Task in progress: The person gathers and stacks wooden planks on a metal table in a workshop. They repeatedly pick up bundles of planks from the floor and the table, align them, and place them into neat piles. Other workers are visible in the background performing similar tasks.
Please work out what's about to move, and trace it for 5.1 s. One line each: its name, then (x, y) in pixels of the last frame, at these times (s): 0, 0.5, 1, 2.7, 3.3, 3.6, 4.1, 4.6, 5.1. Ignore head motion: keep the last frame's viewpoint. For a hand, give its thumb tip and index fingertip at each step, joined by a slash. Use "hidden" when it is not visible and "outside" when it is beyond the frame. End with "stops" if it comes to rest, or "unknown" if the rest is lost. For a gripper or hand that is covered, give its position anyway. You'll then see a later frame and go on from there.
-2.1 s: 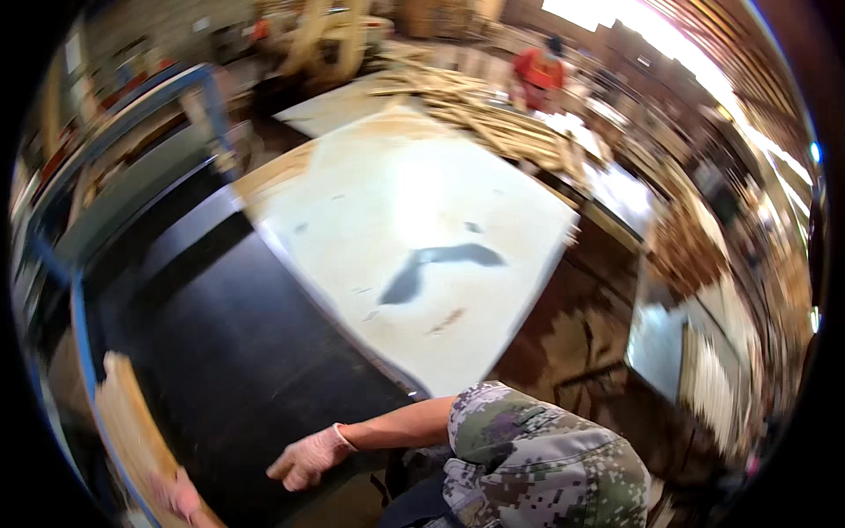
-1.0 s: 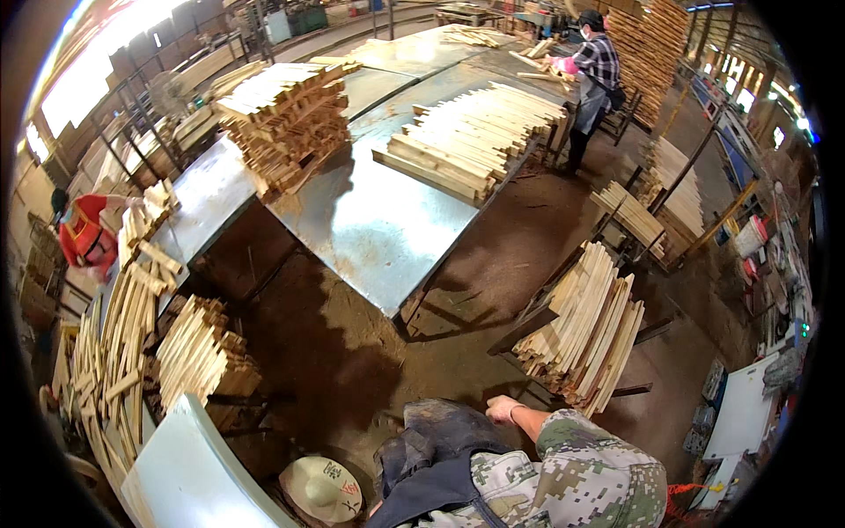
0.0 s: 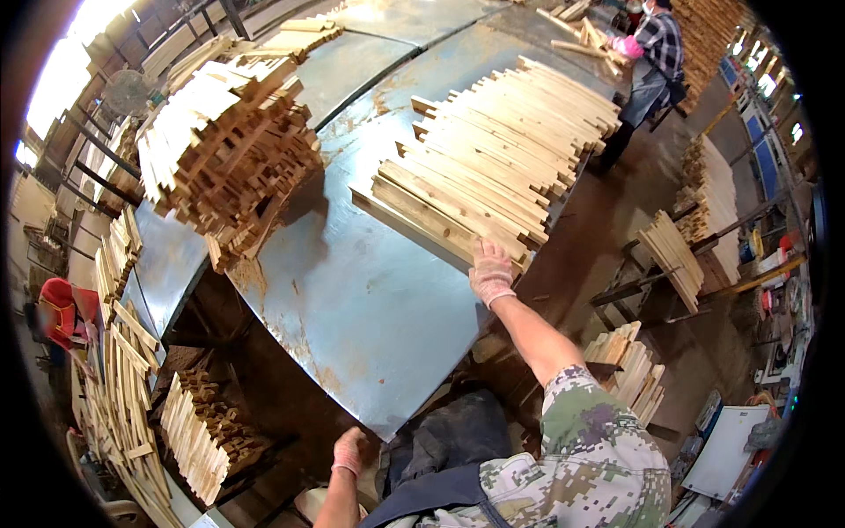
small bundle of wooden planks: (433, 215) (445, 208) (441, 207) (638, 440) (623, 431) (641, 419) (652, 394) hidden hidden
wide bundle of pale wooden strips: (465, 178) (465, 178) (465, 178) (465, 178) (465, 178) (465, 178) (465, 178) (468, 197) (444, 201)
left hand: (361, 430)/(361, 436) (410, 406)/(415, 409) (420, 381)/(416, 383) (474, 422)/(467, 406) (468, 420)/(457, 411) (448, 422)/(439, 417) (401, 388)/(397, 391) (410, 320)/(395, 317) (385, 267)/(369, 264)
right hand: (473, 268)/(476, 238) (472, 256)/(471, 223) (483, 248)/(483, 212) (619, 456)/(631, 454) (614, 439)/(619, 444) (636, 409)/(645, 411) (549, 286)/(564, 272) (564, 184)/(580, 173) (547, 228)/(548, 224)

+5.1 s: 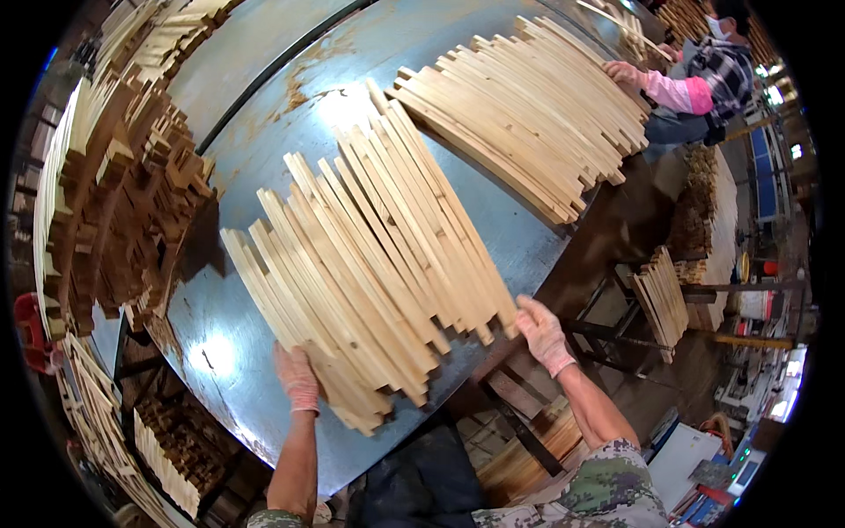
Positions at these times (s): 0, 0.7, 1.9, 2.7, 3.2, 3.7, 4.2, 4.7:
wide bundle of pale wooden strips: (370, 271) (351, 301) (288, 501) outside outside outside outside outside
left hand: (298, 347)/(283, 334) (282, 340)/(270, 327) outside outside outside outside outside outside
right hand: (517, 312)/(521, 295) (447, 264)/(449, 243) (347, 487)/(335, 449) outside outside outside outside outside

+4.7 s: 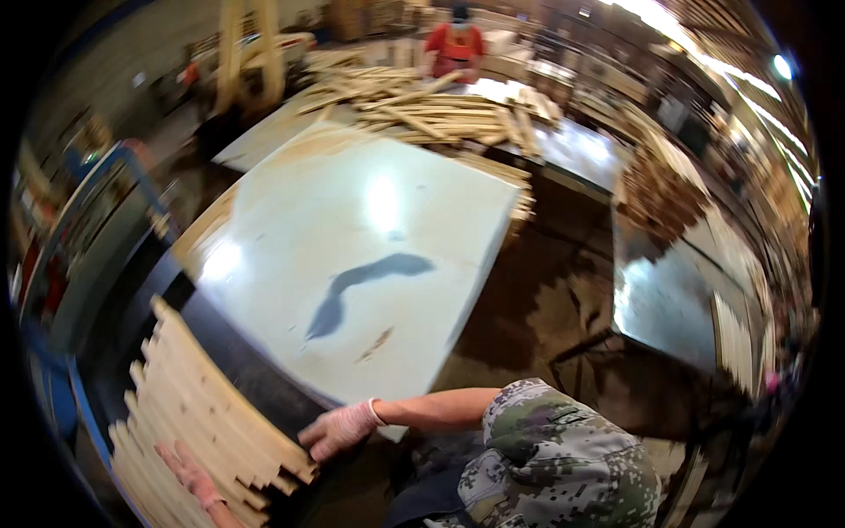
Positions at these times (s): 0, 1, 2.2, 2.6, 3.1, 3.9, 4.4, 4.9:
left hand: (175, 443)/(161, 440) (568, 302)/(558, 304) (576, 194)/(568, 198) (566, 166)/(554, 169) (540, 118)/(530, 103) (531, 112)/(523, 102) (543, 118)/(532, 105) (552, 106)/(544, 115)
right hand: (322, 460)/(306, 453) (579, 341)/(576, 344) (594, 210)/(593, 215) (579, 180)/(575, 187) (568, 142)/(570, 149) (549, 121)/(554, 117) (543, 124)/(542, 122) (572, 148)/(570, 152)

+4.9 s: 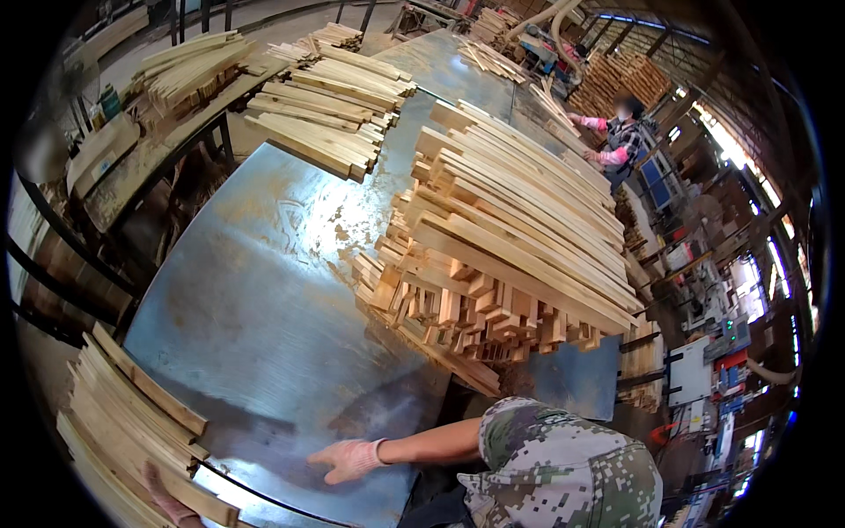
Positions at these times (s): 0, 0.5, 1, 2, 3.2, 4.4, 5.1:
handful of narrow wooden planks: (152, 469) (427, 269) (591, 228) (585, 218) (585, 218) (585, 218) hidden
medium bundle of pale wooden strips: (132, 416) (132, 416) (132, 416) (132, 416) (151, 420) (358, 443) outside
left hand: (144, 463)/(154, 456) (494, 328)/(405, 228) (598, 247)/(585, 193) (218, 488)/(217, 496) (193, 468)/(179, 472) (365, 488)/(329, 490) outside
right hand: (332, 480)/(309, 458) (407, 459)/(382, 439) (467, 423)/(446, 403) (360, 446)/(347, 426) (199, 398)/(203, 386) (347, 403)/(357, 387) outside/(396, 524)

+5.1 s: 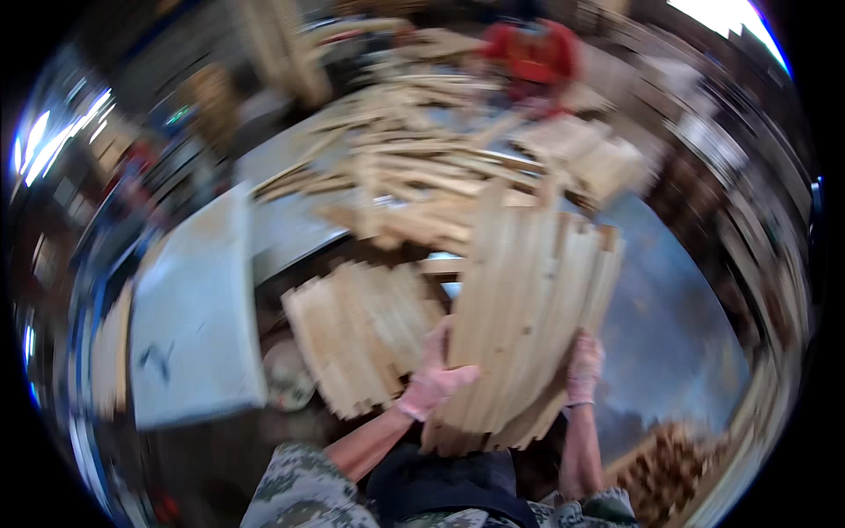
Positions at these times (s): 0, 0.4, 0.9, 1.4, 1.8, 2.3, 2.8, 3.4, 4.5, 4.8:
medium bundle of pale wooden strips: (522, 323) (250, 355) (188, 402) (156, 361) (126, 359) (123, 358) (125, 359) (132, 364) (133, 354) (137, 367)
left hand: (479, 372)/(454, 320) (241, 403)/(220, 374) (181, 408)/(180, 401) (154, 359)/(147, 353) (127, 363)/(123, 357) (126, 368)/(123, 358) (126, 354)/(127, 353) (138, 366)/(141, 361) (88, 407)/(79, 401) (84, 410)/(80, 405)
right hand: (582, 332)/(577, 343) (315, 317)/(342, 327) (208, 377)/(233, 369) (171, 340)/(190, 337) (139, 343)/(152, 328) (135, 350)/(145, 331) (135, 355)/(148, 339) (136, 365)/(146, 351) (137, 353)/(133, 338) (142, 364)/(137, 346)

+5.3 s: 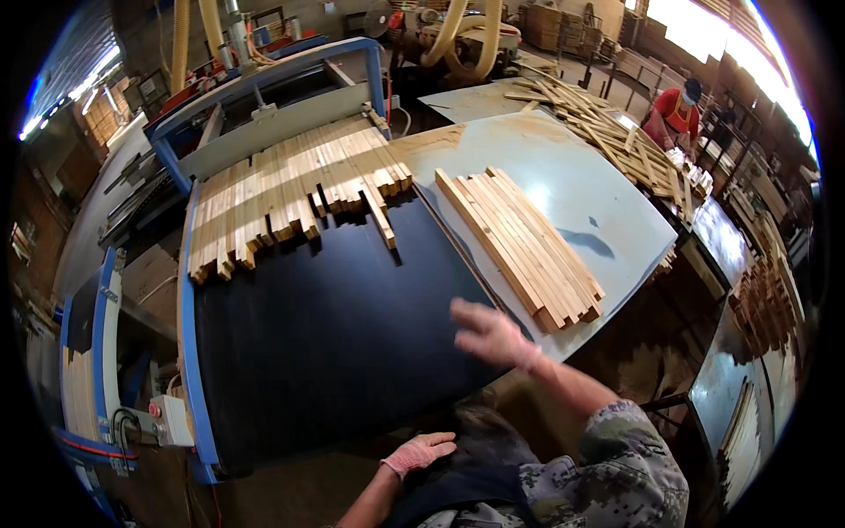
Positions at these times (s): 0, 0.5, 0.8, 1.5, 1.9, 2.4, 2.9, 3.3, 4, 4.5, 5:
wide bundle of pale wooden strips: hidden (737, 436) (737, 436) (737, 436) (737, 436) (737, 436) (736, 446) (735, 436) (731, 424) (735, 423) (735, 415)
left hand: (449, 445)/(449, 436) (416, 467)/(407, 472) (452, 437)/(445, 443) (555, 401)/(544, 402) (625, 371)/(621, 371) (693, 393)/(687, 395) (725, 418)/(720, 422) (724, 410)/(720, 410) (724, 389)/(723, 375) (731, 397)/(724, 394) (725, 397)/(718, 395)
right hand: (462, 342)/(458, 310) (551, 475)/(551, 477) (559, 481)/(558, 480) (595, 468)/(587, 471) (641, 463)/(634, 468) (686, 480)/(682, 492) unknown

